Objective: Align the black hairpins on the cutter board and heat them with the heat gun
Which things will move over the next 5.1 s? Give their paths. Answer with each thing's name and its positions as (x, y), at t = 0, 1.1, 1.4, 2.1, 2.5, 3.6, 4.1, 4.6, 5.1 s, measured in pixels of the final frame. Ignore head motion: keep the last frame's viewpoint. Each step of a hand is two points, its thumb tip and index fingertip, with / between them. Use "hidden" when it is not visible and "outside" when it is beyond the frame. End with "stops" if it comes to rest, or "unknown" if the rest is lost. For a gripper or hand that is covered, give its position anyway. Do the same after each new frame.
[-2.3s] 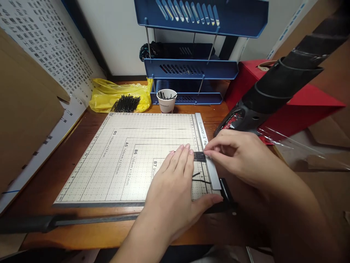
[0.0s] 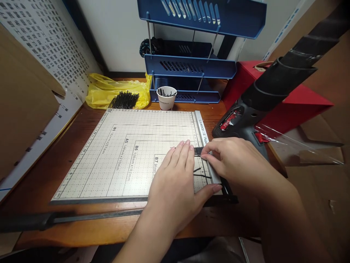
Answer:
bunch of black hairpins: (197, 152) (198, 152) (198, 153) (197, 152) (197, 152) (198, 153) (202, 153) (175, 151) (200, 154)
left hand: (220, 186)/(194, 146) (219, 183)/(192, 146) (218, 182)/(192, 147) (218, 182)/(193, 147) (220, 183)/(193, 146) (209, 169)/(195, 143) (203, 158)/(196, 137) (208, 161)/(202, 137) (210, 166)/(195, 143)
right hand: (209, 153)/(205, 159) (212, 141)/(206, 144) (205, 144)/(198, 147) (204, 146)/(200, 150) (206, 146)/(204, 152) (208, 139)/(207, 142) (208, 131)/(204, 133) (216, 126)/(206, 121) (215, 125)/(203, 119)

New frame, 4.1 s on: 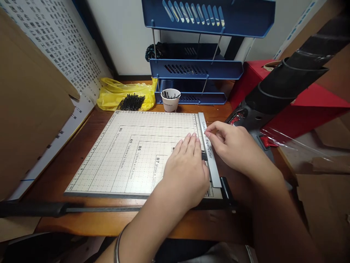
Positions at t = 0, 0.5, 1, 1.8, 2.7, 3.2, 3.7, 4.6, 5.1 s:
bunch of black hairpins: (203, 156) (176, 152) (201, 156) (189, 153) (188, 153) (202, 157) (199, 155) (189, 156) (188, 155)
left hand: (204, 160)/(198, 139) (208, 163)/(204, 139) (210, 169)/(196, 145) (226, 184)/(203, 154) (231, 194)/(205, 157) (201, 162)/(201, 153) (193, 150)/(195, 152) (174, 158)/(174, 151) (174, 157)/(174, 152)
right hand: (209, 134)/(206, 136) (217, 129)/(208, 124) (216, 127)/(205, 122) (216, 127)/(206, 123) (215, 126)/(207, 118) (212, 128)/(207, 119) (211, 126)/(208, 122) (267, 133)/(268, 132) (194, 170)/(193, 148)

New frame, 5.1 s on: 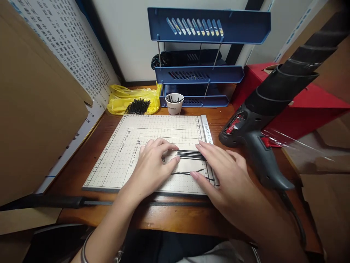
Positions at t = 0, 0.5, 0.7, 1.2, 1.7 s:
bunch of black hairpins: (191, 155) (199, 155) (199, 155) (202, 155) (204, 155)
left hand: (178, 156)/(178, 152) (206, 173)/(196, 148) (205, 175)/(197, 149) unknown
right hand: (197, 168)/(196, 148) (224, 156)/(215, 140) (226, 155)/(217, 140) (258, 146)/(251, 131) (255, 151)/(264, 139)

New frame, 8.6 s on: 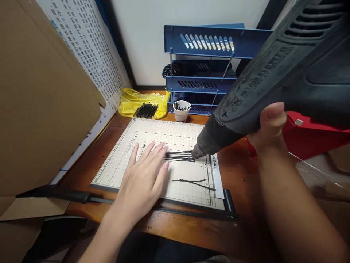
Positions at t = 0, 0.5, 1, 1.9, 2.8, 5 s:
bunch of black hairpins: (179, 156) (179, 156) (181, 156) (180, 150) (180, 144) (179, 144)
dark gray heat gun: hidden (263, 83) (270, 77) (270, 76) (272, 74) (259, 95)
left hand: (167, 164)/(170, 148) (168, 159)/(169, 148) (176, 159)/(175, 155) (179, 153)/(176, 150) (173, 142)/(172, 144) (248, 150)/(252, 154)

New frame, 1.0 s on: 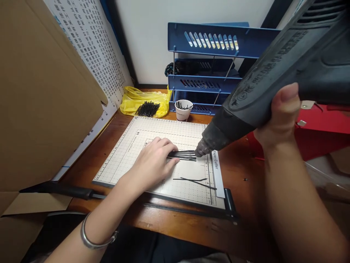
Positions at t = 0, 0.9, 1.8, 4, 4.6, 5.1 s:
bunch of black hairpins: (182, 155) (181, 149) (181, 143) (181, 143) (182, 143) (188, 154)
dark gray heat gun: (276, 77) (275, 77) (278, 74) (263, 96) (251, 109) (257, 109)
left hand: (177, 158)/(177, 154) (180, 152)/(178, 149) (175, 141)/(173, 143) (251, 151)/(254, 154) (178, 147)/(177, 143) (179, 154)/(179, 158)
right hand: (281, 93)/(259, 74) (257, 93)/(257, 73) (252, 86)/(253, 74) (287, 96)/(251, 85) (262, 114)/(237, 103) (263, 118)/(246, 103)

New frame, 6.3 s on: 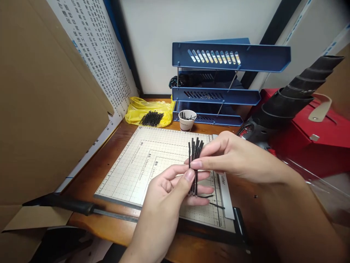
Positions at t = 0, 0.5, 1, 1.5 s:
bunch of black hairpins: (194, 165) (189, 167) (191, 164) (186, 166)
left hand: (198, 167)/(203, 170) (201, 170)/(192, 176) (199, 171)/(200, 171) (192, 171)/(196, 174)
right hand: (189, 170)/(204, 179) (186, 172)/(196, 186) (188, 172)/(197, 181) (181, 173)/(192, 183)

